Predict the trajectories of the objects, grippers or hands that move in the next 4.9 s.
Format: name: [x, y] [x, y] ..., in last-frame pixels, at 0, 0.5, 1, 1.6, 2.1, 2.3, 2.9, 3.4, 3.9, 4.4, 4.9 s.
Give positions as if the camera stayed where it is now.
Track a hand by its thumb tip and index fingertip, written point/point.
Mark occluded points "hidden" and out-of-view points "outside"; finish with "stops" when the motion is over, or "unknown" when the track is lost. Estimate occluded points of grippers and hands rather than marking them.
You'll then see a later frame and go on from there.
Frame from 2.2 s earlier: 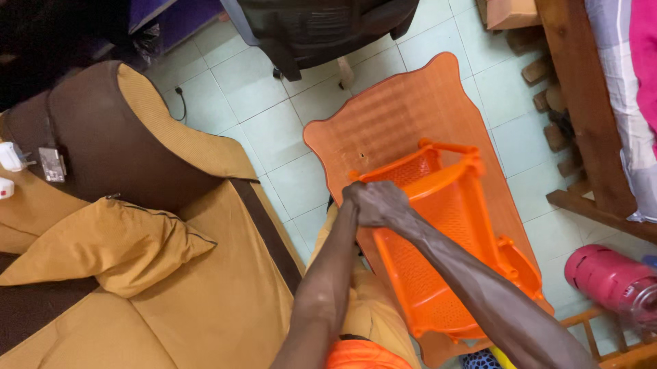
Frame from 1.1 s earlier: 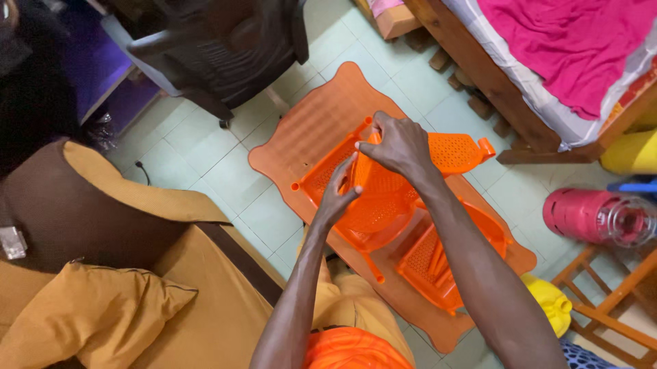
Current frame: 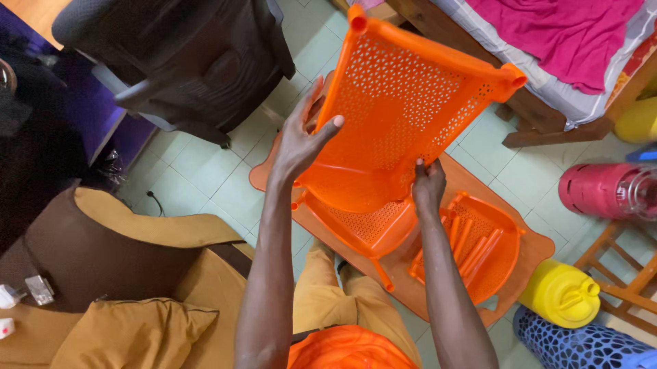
orange perforated plastic basket tray: [395, 118] [393, 111] [485, 157] [452, 155] [425, 143] [418, 147] [395, 154] [374, 155] stops
orange perforated plastic basket tray: [361, 222] [361, 222] [361, 222] [354, 207] [317, 176] [307, 168] [307, 166] [297, 180] [251, 214] [207, 219] [234, 199]
bunch of long orange plastic rods: hidden hidden hidden hidden hidden hidden hidden hidden hidden [234, 261] [227, 218]
left hand: [337, 116]/[319, 83] [305, 111]/[305, 101] [358, 207]/[357, 219] [371, 288]/[373, 271] [290, 245]/[288, 237] [276, 231]/[273, 225] [270, 236]/[265, 229] [263, 236]/[259, 231] [217, 242]/[192, 240] [206, 246]/[204, 252] [215, 224]/[217, 225]
right hand: [420, 158]/[420, 156] [420, 170]/[419, 173] [477, 207]/[473, 206] [453, 202]/[443, 202] [436, 188]/[435, 182] [441, 186]/[447, 180] [429, 176]/[443, 162] [342, 228]/[352, 229] [321, 253]/[313, 249] [266, 259]/[249, 246] [245, 240]/[241, 222]

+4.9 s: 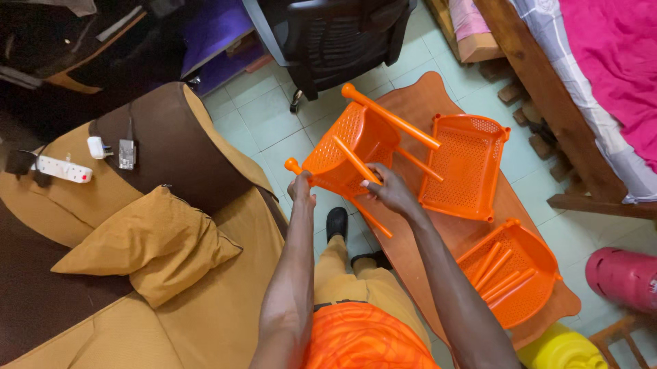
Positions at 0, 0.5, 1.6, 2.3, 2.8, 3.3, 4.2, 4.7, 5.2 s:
orange perforated plastic basket tray: [351, 152] [350, 160] [312, 173] [356, 197] [351, 231] [348, 236] [326, 237] [313, 250] [301, 258]
bunch of long orange plastic rods: [356, 161] [384, 127] [361, 206] [439, 205] [443, 249] [376, 272] [425, 228] [388, 262] [353, 279]
left hand: [311, 171]/[307, 174] [301, 172]/[298, 179] [297, 139]/[284, 145] [306, 168]/[306, 174] [293, 225]/[278, 224] [335, 216]/[330, 217] [275, 228]/[283, 224] [259, 238]/[250, 238] [316, 219]/[301, 226]
right hand: [366, 187]/[365, 171] [397, 149]/[408, 145] [357, 215]/[355, 205] [442, 222]/[452, 219] [433, 267]/[437, 254] [366, 304]/[368, 287] [413, 266]/[425, 252] [374, 290]/[377, 274] [340, 312]/[343, 290]

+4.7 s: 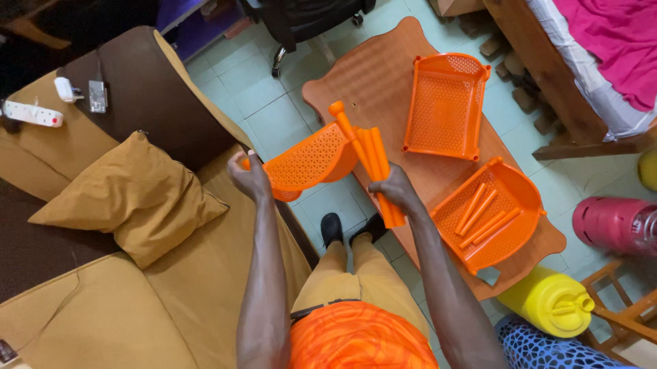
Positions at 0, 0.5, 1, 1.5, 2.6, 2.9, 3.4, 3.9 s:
orange perforated plastic basket tray: [308, 164] [297, 168] [307, 151] [361, 165] [473, 182] [475, 184] [451, 180] [385, 160]
bunch of long orange plastic rods: [381, 176] [348, 190] [360, 202] [439, 202] [469, 200] stops
left hand: [254, 150]/[245, 151] [310, 123]/[295, 136] [277, 122]/[273, 132] [358, 130]/[344, 138] [476, 144]/[451, 151] [462, 138]/[449, 150] [413, 142]/[412, 147] [392, 101]/[387, 105]
right hand: [370, 188]/[372, 176] [338, 203]/[340, 186] [351, 212]/[351, 200] [436, 199]/[435, 196] [475, 220]/[486, 217] [462, 215]/[463, 210] [462, 180]/[459, 179] [411, 159]/[414, 153]

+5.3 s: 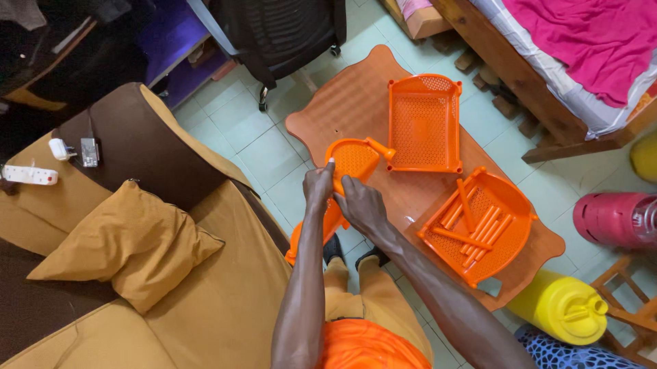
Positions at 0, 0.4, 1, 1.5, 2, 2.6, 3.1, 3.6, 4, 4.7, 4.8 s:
orange perforated plastic basket tray: [331, 195] [338, 192] [341, 178] [337, 195] [325, 218] [312, 217] [315, 184] [325, 184] [321, 189] [314, 204] [315, 208]
bunch of short orange plastic knob feet: [340, 186] [365, 194] [368, 161] [321, 220] [345, 176] [329, 191] [361, 192] [348, 162] [337, 188] [352, 159] [351, 165]
left hand: [331, 160]/[333, 178] [311, 160]/[319, 173] [343, 185]/[349, 189] [329, 140]/[333, 155] [322, 164]/[322, 174] [319, 172]/[309, 188] [318, 174]/[311, 178] [348, 207]/[335, 197] [315, 150]/[320, 154] [310, 156]/[309, 180] [315, 163]/[312, 185]
right hand: [333, 195]/[345, 187] [356, 193]/[362, 195] [352, 170]/[362, 163] [317, 223]/[325, 215] [350, 178]/[350, 158] [330, 200]/[335, 192] [350, 189]/[352, 181] [333, 175]/[342, 167] [325, 203]/[335, 187] [340, 164]/[353, 153] [336, 172]/[351, 158]

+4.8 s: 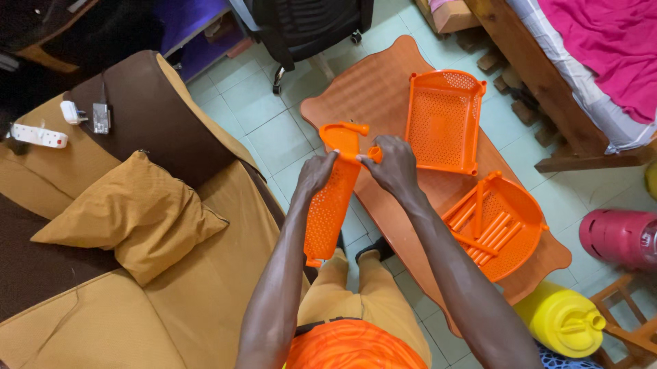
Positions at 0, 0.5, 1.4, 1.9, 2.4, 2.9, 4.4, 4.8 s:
orange perforated plastic basket tray: [330, 195] [317, 203] [337, 177] [340, 176] [399, 183] [443, 192] [344, 186] [348, 191]
bunch of short orange plastic knob feet: [374, 155] [348, 192] [408, 159] [423, 177] [458, 231] [461, 253] [464, 219] [464, 219]
short orange plastic knob foot: [357, 128] [374, 155] [388, 144] [394, 149] [458, 158] [493, 172] [369, 169] [365, 168]
left hand: [335, 150]/[329, 172] [350, 167]/[334, 182] [323, 177]/[318, 176] [322, 177]/[318, 179] [407, 186]/[393, 186] [444, 193]/[428, 194] [358, 144]/[346, 165] [333, 146]/[331, 165]
right hand: [357, 161]/[374, 148] [351, 197]/[351, 183] [396, 164]/[410, 156] [415, 170]/[420, 168] [462, 219]/[467, 220] [476, 238]/[480, 245] [364, 177]/[377, 161] [362, 172]/[376, 173]

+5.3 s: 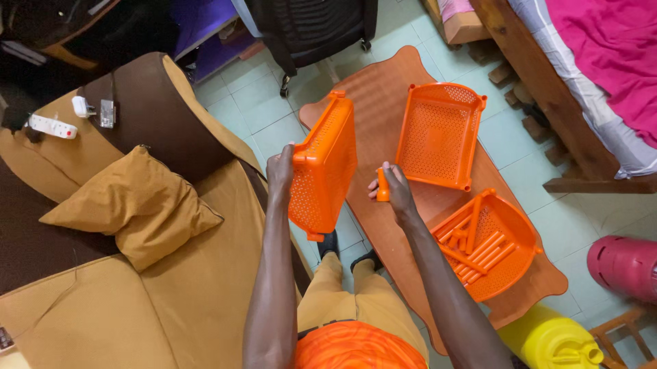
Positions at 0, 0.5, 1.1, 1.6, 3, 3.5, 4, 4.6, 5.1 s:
orange perforated plastic basket tray: [323, 167] [328, 163] [320, 171] [329, 178] [363, 138] stops
short orange plastic knob foot: [383, 186] [382, 189] [357, 202] hidden [347, 179] [371, 184] [434, 238] [482, 284] [464, 294]
left hand: [289, 143]/[299, 159] [297, 145]/[309, 159] [331, 144]/[333, 155] [352, 148]/[355, 150] [337, 170]/[341, 166] [370, 186]/[373, 168] [442, 237]/[438, 222] [487, 288]/[481, 277] [469, 293]/[463, 285]
right hand: [385, 167]/[380, 174] [369, 172]/[371, 180] [343, 210]/[357, 195] [375, 201]/[384, 195] [369, 161]/[349, 159] [379, 186]/[385, 173] [456, 249]/[452, 242] [537, 333]/[528, 327] [492, 332]/[497, 333]

